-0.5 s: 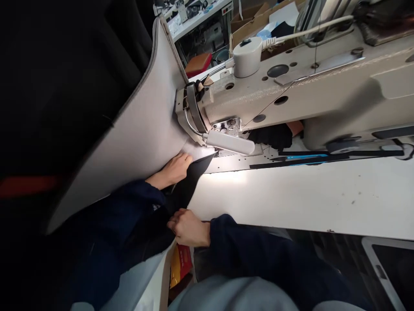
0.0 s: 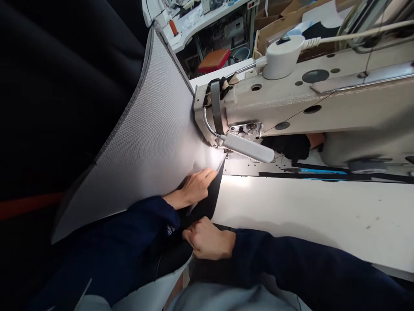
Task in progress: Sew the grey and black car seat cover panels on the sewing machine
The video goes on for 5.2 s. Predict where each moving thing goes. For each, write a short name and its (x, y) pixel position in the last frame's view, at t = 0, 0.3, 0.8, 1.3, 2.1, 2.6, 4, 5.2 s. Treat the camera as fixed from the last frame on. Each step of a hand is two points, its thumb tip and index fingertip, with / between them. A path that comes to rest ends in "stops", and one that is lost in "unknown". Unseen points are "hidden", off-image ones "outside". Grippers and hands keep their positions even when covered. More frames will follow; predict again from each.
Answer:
grey and black car seat cover: (126, 134) (131, 135) (128, 146) (128, 145) (132, 150) (129, 150) (138, 138) (145, 137)
left hand: (201, 180)/(214, 175) (203, 173)/(213, 165) (206, 175)/(217, 163) (207, 175)/(215, 168) (218, 180)/(223, 174) (208, 194)/(220, 193) (214, 169)/(227, 166) (223, 158)/(224, 163)
right hand: (188, 243)/(188, 242) (187, 270)/(187, 248) (212, 241)/(209, 237) (224, 208)/(223, 210) (225, 191)/(220, 191) (205, 231)/(203, 230) (208, 224)/(196, 215) (218, 182)/(221, 186)

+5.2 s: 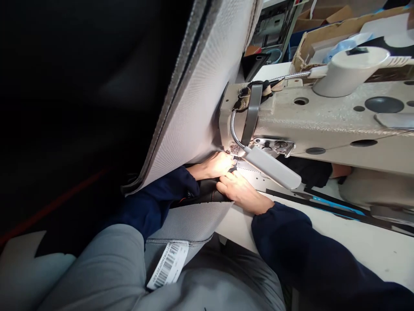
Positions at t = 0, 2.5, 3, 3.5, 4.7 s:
grey and black car seat cover: (155, 125) (129, 132) (124, 141) (140, 124) (122, 162)
left hand: (231, 164)/(230, 169) (164, 150)/(175, 153) unknown
right hand: (220, 187)/(222, 192) (220, 204)/(207, 195) (222, 202)/(207, 194) (218, 199)/(208, 188) (218, 191)/(211, 181)

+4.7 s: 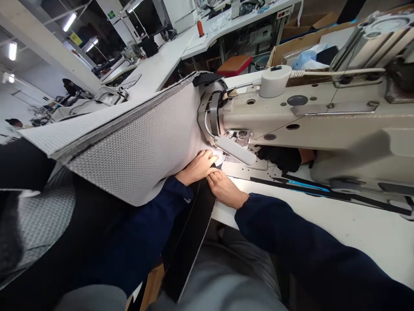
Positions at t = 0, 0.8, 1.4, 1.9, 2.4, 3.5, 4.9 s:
grey and black car seat cover: (129, 160) (131, 153) (127, 160) (129, 161) (136, 159) (125, 143) (158, 163)
left hand: (214, 167)/(214, 162) (210, 166)/(218, 162) (220, 165)/(219, 168) (220, 165)/(224, 165) (215, 177)/(230, 164) (183, 177)/(186, 177) (221, 177)/(224, 167)
right hand: (211, 183)/(205, 175) (220, 185)/(216, 183) (225, 179)/(220, 178) (227, 210)/(213, 201) unknown

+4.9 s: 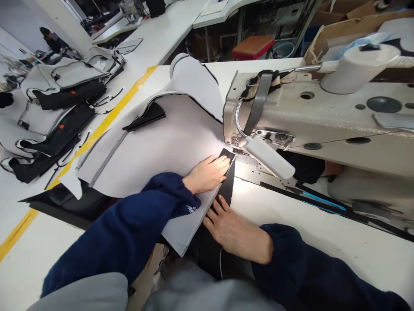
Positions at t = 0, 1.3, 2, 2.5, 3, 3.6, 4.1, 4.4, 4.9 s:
grey and black car seat cover: (158, 151) (159, 155) (162, 150) (167, 132) (168, 128) (173, 128) (177, 125) (174, 121) (181, 113)
left hand: (227, 176)/(231, 166) (213, 192)/(222, 176) (223, 181)/(226, 170) (226, 164)/(229, 161) (224, 175)/(226, 171) (212, 198)/(228, 186) (209, 197)/(222, 196) (213, 191)/(221, 190) (215, 173)/(224, 174)
right hand: (215, 226)/(202, 214) (207, 225)/(198, 216) (206, 219)/(199, 214) (212, 197)/(212, 198) (214, 201)/(209, 196) (216, 204)/(216, 193) (201, 218)/(205, 202) (201, 212)/(204, 197) (202, 191)/(207, 177)

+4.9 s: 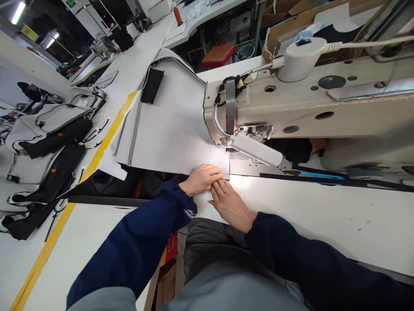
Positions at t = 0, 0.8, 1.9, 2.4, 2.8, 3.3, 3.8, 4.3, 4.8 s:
grey and black car seat cover: (168, 130) (168, 117) (166, 139) (141, 184) (127, 180) (130, 171) (133, 165) (127, 155) (133, 156)
left hand: (215, 178)/(224, 176) (218, 157)/(225, 153) (165, 158)/(172, 145) (104, 227)/(126, 204) (68, 248)/(81, 223) (72, 240)/(83, 221) (71, 230)/(73, 217) (101, 181)/(100, 192) (103, 182)/(107, 191)
right hand: (207, 198)/(209, 183) (207, 173)/(210, 161) (211, 176)/(208, 171) (206, 186)/(198, 179) (191, 194)/(188, 191) (189, 204)/(182, 202) (156, 218)/(150, 204) (153, 199)/(152, 205) (160, 200)/(159, 208)

